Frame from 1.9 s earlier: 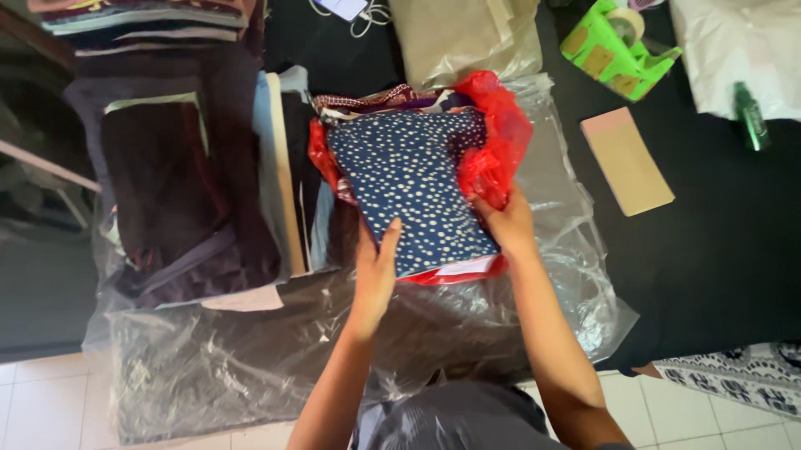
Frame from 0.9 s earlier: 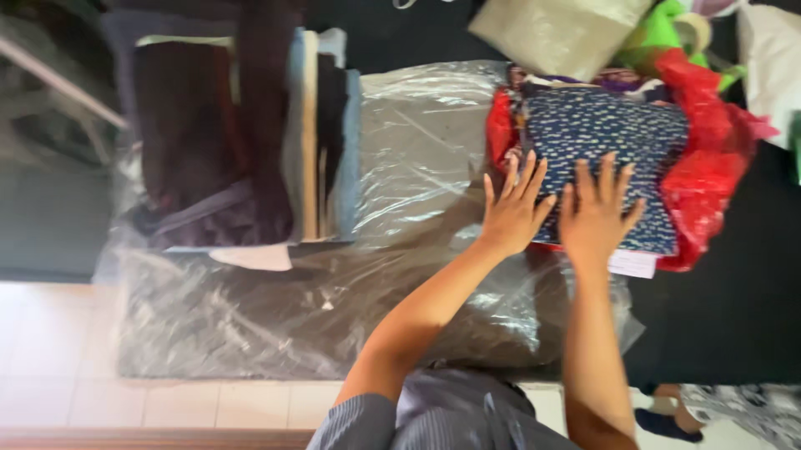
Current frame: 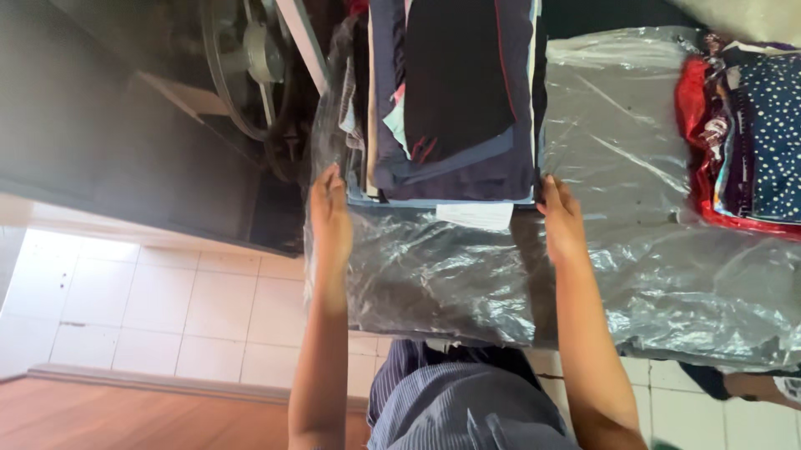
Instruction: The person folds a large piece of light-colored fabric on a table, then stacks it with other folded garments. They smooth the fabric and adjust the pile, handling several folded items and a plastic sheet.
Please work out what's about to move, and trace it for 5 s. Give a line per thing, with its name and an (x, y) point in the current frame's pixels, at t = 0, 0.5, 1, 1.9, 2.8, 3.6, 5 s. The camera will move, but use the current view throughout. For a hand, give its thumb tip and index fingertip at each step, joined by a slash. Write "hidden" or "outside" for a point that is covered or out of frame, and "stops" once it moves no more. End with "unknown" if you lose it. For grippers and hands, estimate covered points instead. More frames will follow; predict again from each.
stack of dark folded clothes: (451, 94) (453, 98) (457, 79) (472, 63) (472, 83) (454, 82) (462, 50)
clear plastic sheet: (557, 244) (557, 244) (557, 244) (557, 244) (557, 244) (531, 236) (546, 229)
left hand: (335, 178)/(334, 164) (361, 154)/(343, 157) (359, 140)/(358, 146) (352, 104)/(364, 121) (376, 162)/(370, 152) (350, 167)/(340, 169) (369, 163)/(381, 161)
right hand: (550, 180)/(543, 173) (544, 163)/(536, 180) (549, 140)/(538, 159) (572, 104)/(551, 105) (577, 113)/(562, 115) (394, 207)/(376, 197) (392, 159)/(383, 144)

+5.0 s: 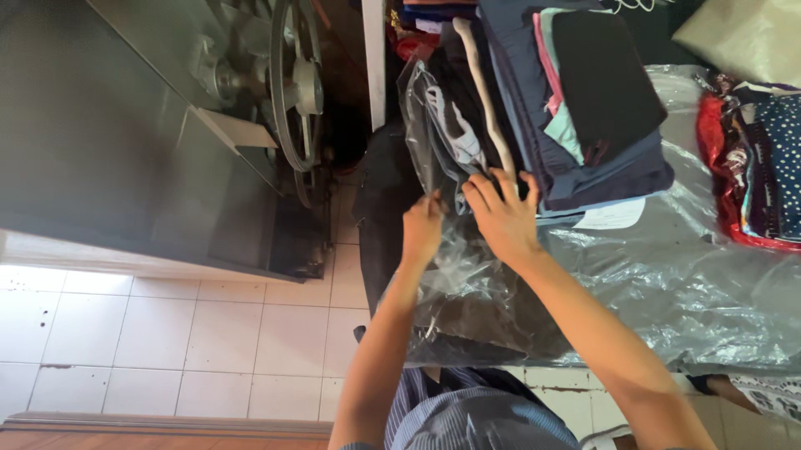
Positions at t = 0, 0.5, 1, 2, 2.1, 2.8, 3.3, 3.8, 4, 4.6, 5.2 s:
stack of dark folded clothes: (569, 103) (540, 113) (552, 129) (552, 129) (552, 129) (500, 136) (504, 137) (492, 135) (490, 141) (471, 130) (571, 121)
clear plastic sheet: (601, 262) (604, 273) (622, 283) (625, 290) (625, 290) (653, 250) (659, 260) (641, 289) (645, 296) (645, 292) (639, 304)
left hand: (431, 200)/(440, 198) (457, 243)/(459, 242) (457, 251)/(460, 237) (640, 245)/(640, 220) (640, 225)/(634, 198) (607, 121)/(605, 94) (621, 124)/(614, 94) (630, 142)/(617, 118) (619, 145)/(615, 119) (590, 101)/(585, 83) (664, 225)/(676, 191)
right hand: (475, 199)/(468, 185) (441, 206)/(432, 186) (516, 262)/(515, 251) (657, 218)/(659, 199) (670, 211)/(675, 189) (634, 105)/(641, 76) (644, 145)/(640, 133) (649, 173)/(640, 163) (650, 174)/(645, 163) (650, 197)/(643, 188) (643, 216)/(635, 182)

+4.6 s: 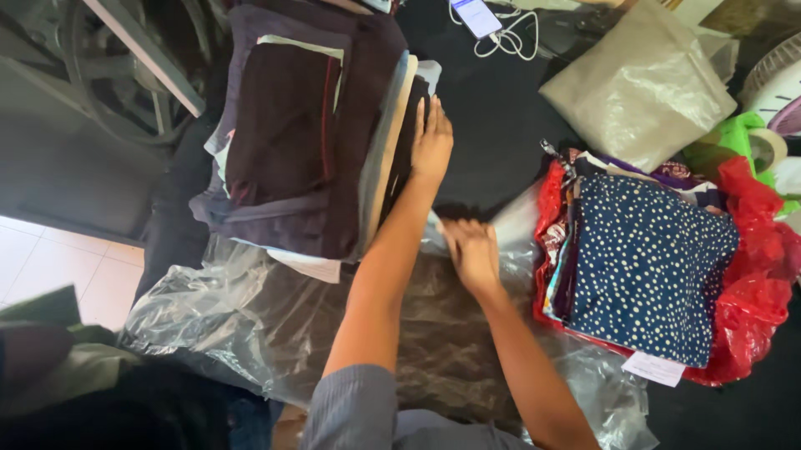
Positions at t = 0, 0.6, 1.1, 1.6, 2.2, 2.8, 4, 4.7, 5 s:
stack of dark folded clothes: (313, 135) (302, 142) (306, 137) (293, 168) (289, 164) (302, 161) stops
clear plastic sheet: (419, 331) (411, 342) (397, 340) (397, 378) (405, 374) (425, 386) (435, 401) (436, 400) (436, 412)
left hand: (442, 131)/(440, 112) (425, 263)/(436, 230) (396, 254)/(406, 231) (388, 250)/(401, 233) (382, 236)/(400, 221) (398, 292)/(399, 269) (403, 361)/(393, 310) (293, 401)/(295, 352) (288, 379)/(333, 367)
right hand: (445, 235)/(443, 225) (437, 253)/(432, 216) (417, 230)/(421, 217) (427, 326)/(415, 308) (385, 332)/(367, 310) (465, 418)/(452, 394) (502, 413)/(534, 389) outside/(422, 424) outside

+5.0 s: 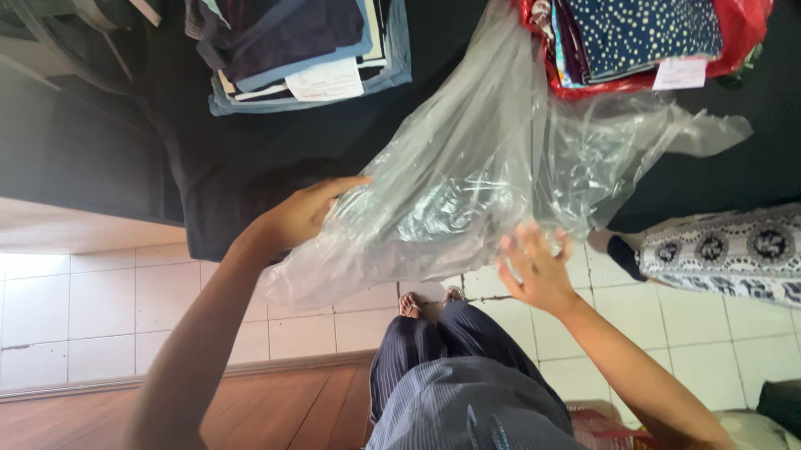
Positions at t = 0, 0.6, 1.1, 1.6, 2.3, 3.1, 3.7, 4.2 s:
clear plastic sheet: (476, 181) (488, 169) (555, 148) (538, 134) (568, 98) (559, 93) (532, 65) (537, 116)
left hand: (333, 209)/(368, 182) (346, 173)/(385, 157) (410, 114)/(417, 111) (414, 104)/(411, 105) (399, 145)/(435, 106) outside outside outside
right hand: (499, 263)/(506, 236) (519, 231)/(511, 213) (662, 150)/(672, 126) (543, 107)/(560, 61) (524, 125)/(531, 82) (544, 190)/(544, 172) (497, 200)/(519, 164) (540, 162)/(605, 152)

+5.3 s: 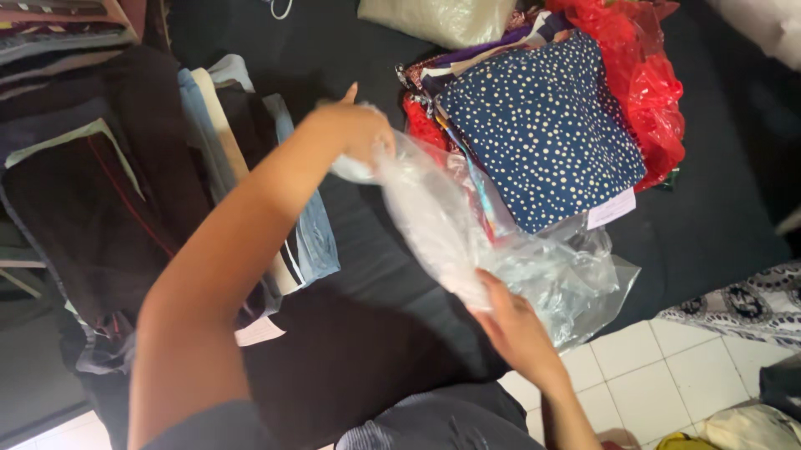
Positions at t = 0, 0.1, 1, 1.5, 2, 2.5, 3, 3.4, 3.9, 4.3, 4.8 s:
polka-dot clothes stack on red bag: (547, 127) (547, 127) (547, 127) (547, 127) (547, 127) (547, 127) (547, 127) (547, 127) (565, 122) (562, 117) (556, 108)
clear plastic sheet: (463, 238) (481, 235) (476, 225) (477, 230) (478, 219) (473, 217) (467, 209) (464, 220) (468, 207) (470, 201) (468, 214)
green spray bottle: (670, 180) (670, 180) (670, 180) (670, 180) (670, 180) (670, 180) (670, 180) (670, 180) (670, 180) (670, 180) (699, 202)
left hand: (366, 179)/(387, 154) (390, 149)/(397, 130) (445, 148)/(404, 109) (438, 144)/(414, 97) (438, 138)/(423, 99) (449, 135)/(428, 97) (446, 129)/(432, 90) (446, 144)/(420, 109) (522, 205)/(486, 157) (529, 201)/(484, 146) (578, 228)/(583, 167)
right hand: (476, 309)/(483, 270) (496, 294)/(511, 252) (474, 263)/(479, 224) (477, 277)/(476, 242) (473, 280)/(473, 237) (456, 266)/(467, 223) (462, 246)/(464, 210) (593, 218)/(666, 219) (580, 175)/(624, 180) (582, 191)/(629, 184) (672, 217)/(697, 207)

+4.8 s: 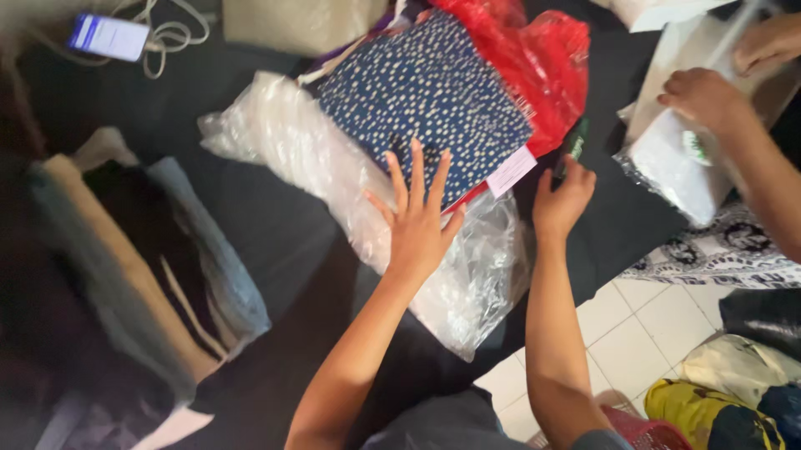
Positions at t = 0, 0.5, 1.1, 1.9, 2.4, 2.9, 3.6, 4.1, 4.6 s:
stack of dark folded clothes: (81, 300) (81, 300) (81, 300) (105, 309) (115, 277) (95, 323) (47, 383) (23, 390) outside
clear plastic sheet: (382, 219) (390, 197) stops
green spray bottle: (571, 150) (372, 268) (308, 308) (310, 229) (310, 229) (310, 229) (310, 229) (310, 229) (288, 223)
left hand: (464, 207)/(446, 152) (342, 290)/(314, 247) outside outside (71, 420)/(82, 409) outside outside outside (220, 359)/(191, 312)
right hand: (555, 169)/(572, 154) (392, 322)/(389, 266) (321, 338)/(321, 307) (268, 300)/(278, 275) (266, 279)/(268, 270) (267, 320)/(270, 300) outside outside (283, 252)/(287, 220)

